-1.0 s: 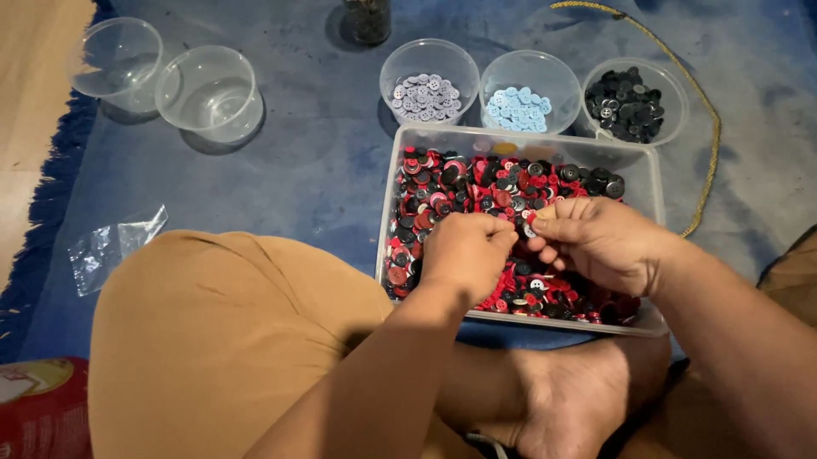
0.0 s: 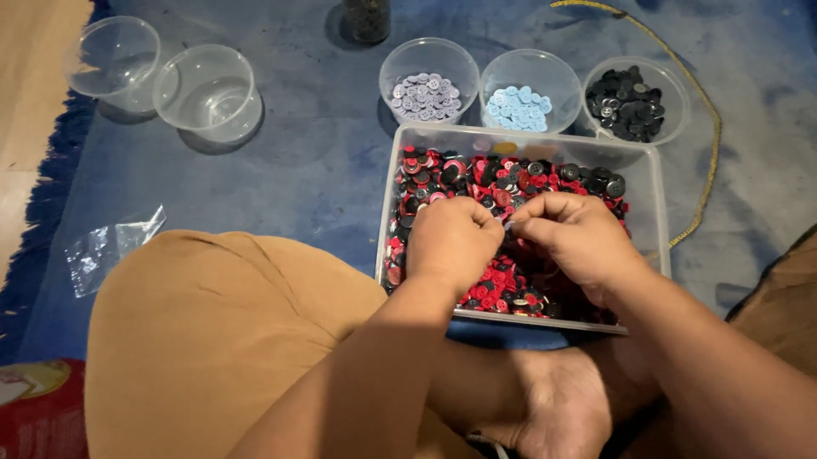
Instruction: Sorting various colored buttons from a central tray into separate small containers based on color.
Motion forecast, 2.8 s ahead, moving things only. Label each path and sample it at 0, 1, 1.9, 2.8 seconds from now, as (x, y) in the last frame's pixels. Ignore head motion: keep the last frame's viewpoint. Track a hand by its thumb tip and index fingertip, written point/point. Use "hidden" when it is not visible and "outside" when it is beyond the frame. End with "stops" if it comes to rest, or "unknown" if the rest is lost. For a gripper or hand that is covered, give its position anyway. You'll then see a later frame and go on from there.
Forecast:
left hand: (486, 229)/(492, 235) (395, 74)/(408, 91) (451, 287)/(453, 287) (464, 247)/(465, 253)
right hand: (525, 235)/(512, 226) (438, 287)/(418, 253) (576, 243)/(561, 239) (565, 279)/(560, 269)

